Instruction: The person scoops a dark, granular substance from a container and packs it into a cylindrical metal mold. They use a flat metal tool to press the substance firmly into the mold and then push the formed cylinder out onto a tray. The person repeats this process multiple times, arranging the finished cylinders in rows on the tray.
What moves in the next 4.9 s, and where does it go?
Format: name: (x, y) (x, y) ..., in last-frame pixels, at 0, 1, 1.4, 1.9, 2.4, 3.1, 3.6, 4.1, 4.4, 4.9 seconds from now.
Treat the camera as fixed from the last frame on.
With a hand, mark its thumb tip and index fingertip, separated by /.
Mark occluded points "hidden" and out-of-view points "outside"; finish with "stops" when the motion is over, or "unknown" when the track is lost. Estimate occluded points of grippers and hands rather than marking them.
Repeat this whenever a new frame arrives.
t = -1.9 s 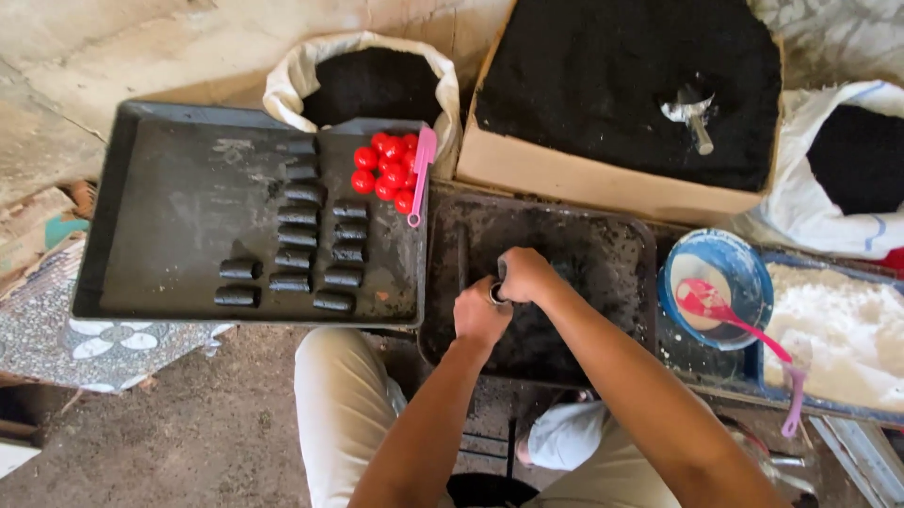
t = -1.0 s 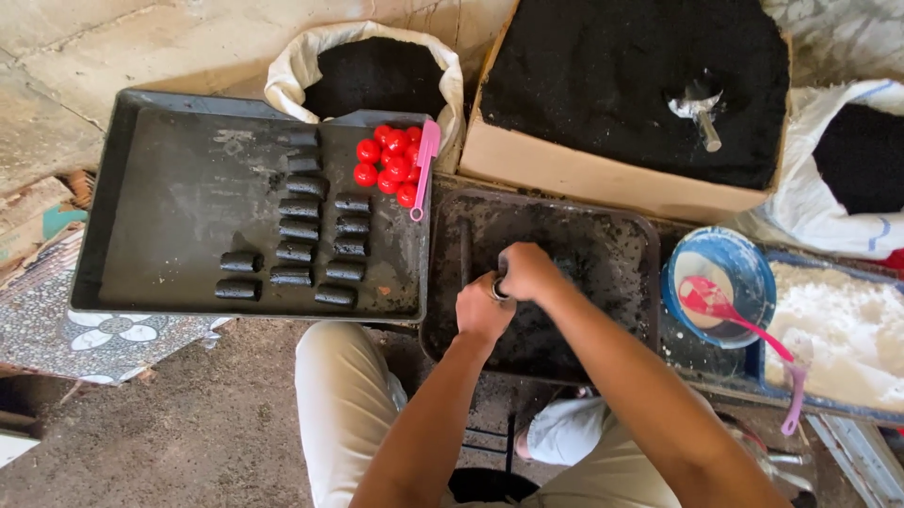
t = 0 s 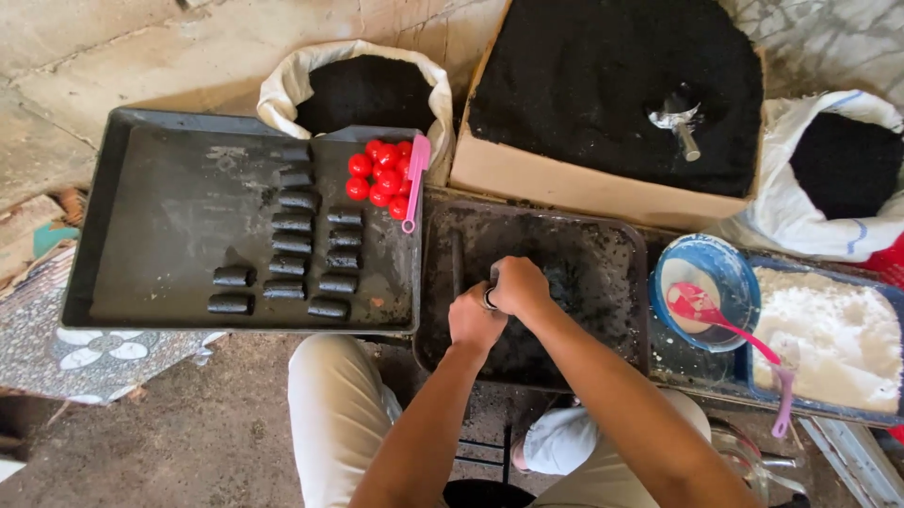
right hand: (498, 293)/(496, 287) (497, 295)/(496, 290) (501, 296)/(497, 290) (518, 322)/(505, 309) (509, 320)/(498, 305) (512, 323)/(503, 305) stops

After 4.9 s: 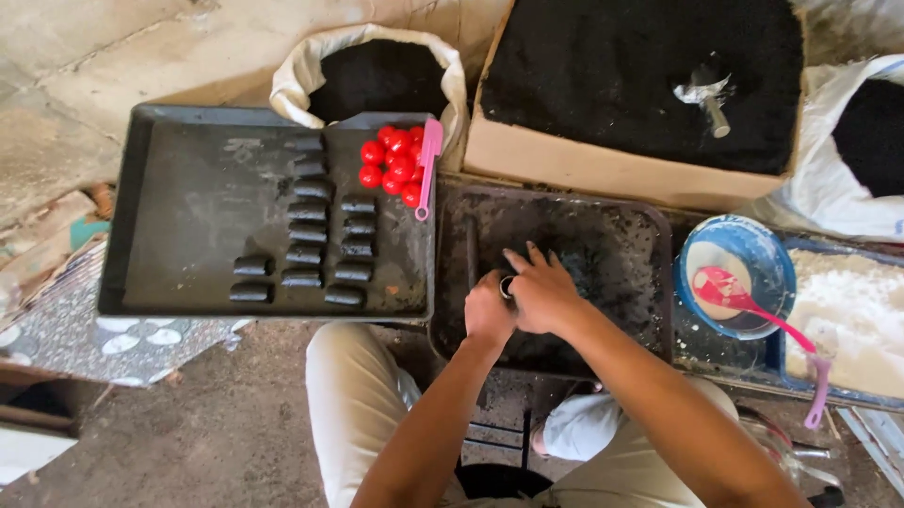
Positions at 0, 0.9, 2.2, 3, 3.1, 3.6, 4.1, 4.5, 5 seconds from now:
long dark pressing rod: (472, 254) (470, 311) (760, 266) (742, 263) (709, 267) (585, 257) (568, 269) (555, 262) (557, 270)
left hand: (510, 296)/(507, 290) (486, 333)/(460, 345) (591, 292)/(578, 257) (528, 327)/(519, 326) (513, 323)/(491, 314) (529, 285)/(520, 278) (521, 281)/(513, 293) stops
right hand: (525, 316)/(520, 299) (542, 355)/(545, 347) (681, 256)/(655, 295) (638, 259)/(643, 295) (606, 261)/(625, 297) (520, 249)/(540, 292) (507, 258)/(531, 292) (507, 245)/(534, 284) (512, 243)/(531, 286)

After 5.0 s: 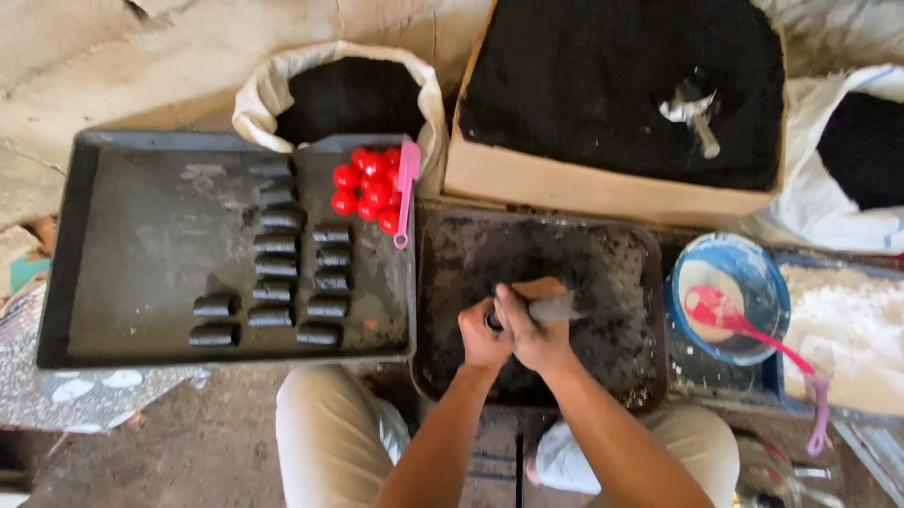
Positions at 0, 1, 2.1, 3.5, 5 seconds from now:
long dark pressing rod: (548, 309) (537, 299) (529, 311) (546, 314) (556, 300)
right hand: (498, 283)/(520, 328) (489, 286)/(508, 327) (485, 296)/(500, 337) (493, 292)/(508, 337) (502, 287)/(495, 318)

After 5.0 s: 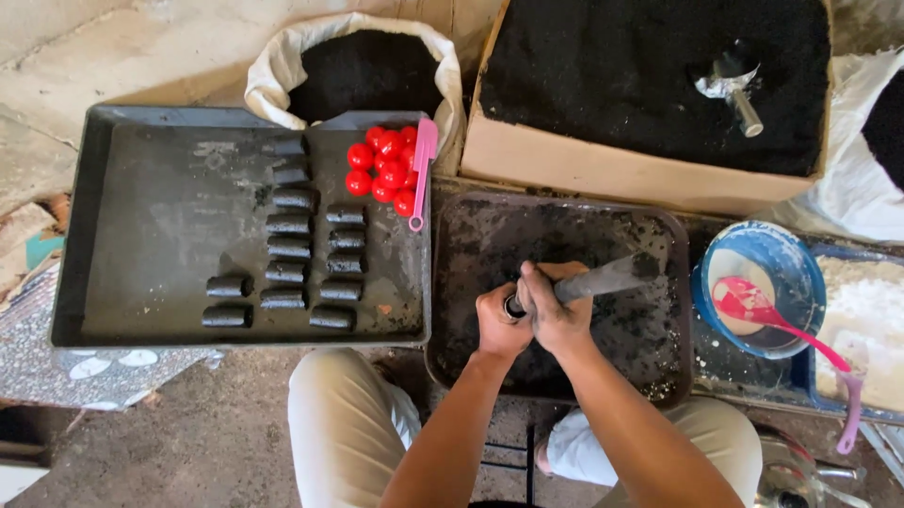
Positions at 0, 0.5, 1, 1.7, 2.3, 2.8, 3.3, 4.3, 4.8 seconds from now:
cylindrical metal mold: (513, 306) (512, 307) (509, 305) (509, 307) (512, 307) (514, 306) (513, 305) (516, 307) (513, 339)
long dark pressing rod: (583, 285) (578, 284) (577, 292) (621, 303) (614, 250) (630, 283) (632, 338) (602, 411) (608, 423)
left hand: (533, 302)/(520, 309) (534, 303)/(519, 311) (525, 296)/(515, 310) (530, 297)/(524, 310) (539, 303)/(518, 301) (533, 295)/(521, 307) (528, 297)/(520, 309) (533, 295)/(522, 314) (542, 341)/(516, 318)
right hand: (525, 270)/(517, 303) (519, 268)/(532, 313) (517, 278)/(513, 310) (544, 281)/(539, 314) (566, 266)/(578, 309) (580, 269)/(590, 322) (573, 326)/(590, 355) (605, 411)/(595, 406) (607, 418)/(603, 429)

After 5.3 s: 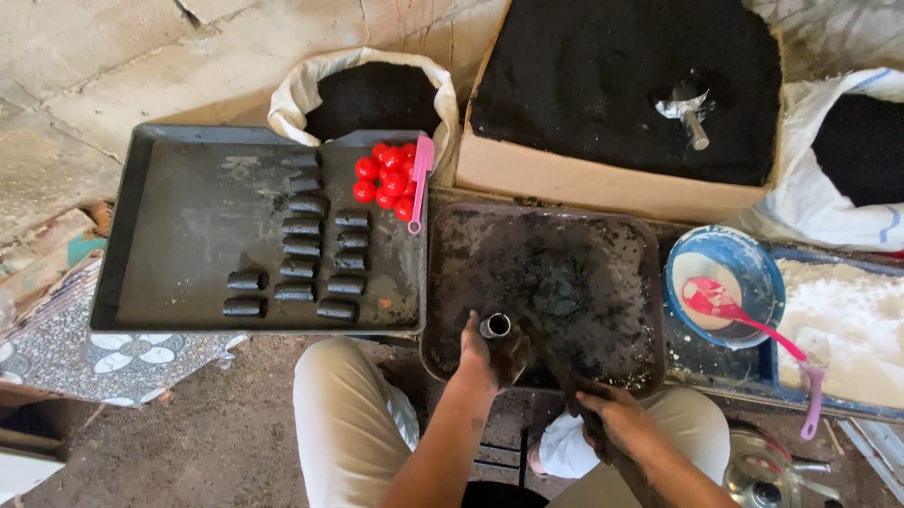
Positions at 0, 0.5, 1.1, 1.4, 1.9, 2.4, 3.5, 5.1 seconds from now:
cylindrical metal mold: (494, 326) (499, 297) (475, 312) (438, 307) (391, 299) (315, 285) (272, 264) (417, 267)
long dark pressing rod: (578, 398) (579, 401) (578, 405) (558, 399) (498, 403) (379, 347) (313, 311) (496, 330)
black charcoal briquette: hidden hidden hidden hidden hidden hidden (254, 246) (252, 226)
left hand: (473, 308)/(512, 322) (482, 294)/(500, 295) (463, 288)/(487, 301) (425, 282)/(442, 283) (367, 269)/(397, 280) (287, 258)/(312, 270) (248, 241)/(277, 251) (418, 274)/(420, 264)
right hand: (578, 393)/(572, 399) (576, 399)/(567, 380) (582, 409)/(578, 412) (566, 415)/(560, 421) (508, 425)/(511, 424) (386, 369)/(393, 357) (314, 321)/(319, 317) (495, 338)/(491, 343)

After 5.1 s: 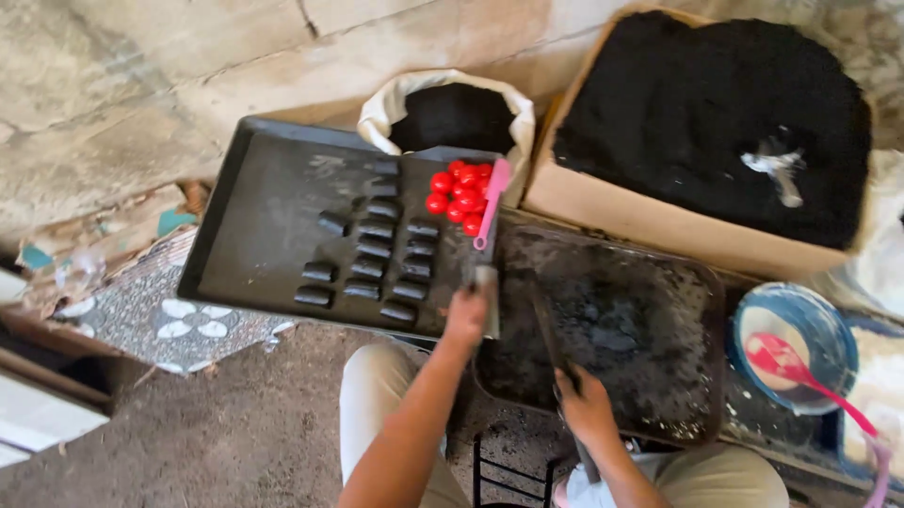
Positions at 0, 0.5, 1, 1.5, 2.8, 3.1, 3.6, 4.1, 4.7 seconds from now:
cylindrical metal mold: (483, 286) (523, 298) (513, 309) (489, 292) (489, 292) (489, 292) (489, 292) (499, 302) (619, 377)
long dark pressing rod: (559, 361) (539, 342) hidden hidden hidden hidden hidden (508, 358) (508, 358)
black charcoal briquette: (333, 223) (333, 223) (333, 223) (337, 226) (320, 243) (309, 254) stops
left hand: (482, 293)/(484, 284) (535, 305)/(510, 304) (480, 320)/(470, 320) (348, 301)/(346, 309) (339, 307)/(343, 315) (389, 300)/(390, 317) (529, 345)/(507, 338) (499, 319)/(476, 321) (594, 342)/(576, 360)
right hand: (558, 368)/(551, 373) (535, 359)/(547, 352) (509, 322)/(519, 312) (346, 236)/(344, 215) (328, 243)/(326, 233) (430, 250)/(433, 240) (595, 334)/(606, 330) (654, 377)/(657, 370) (597, 373)/(615, 354)

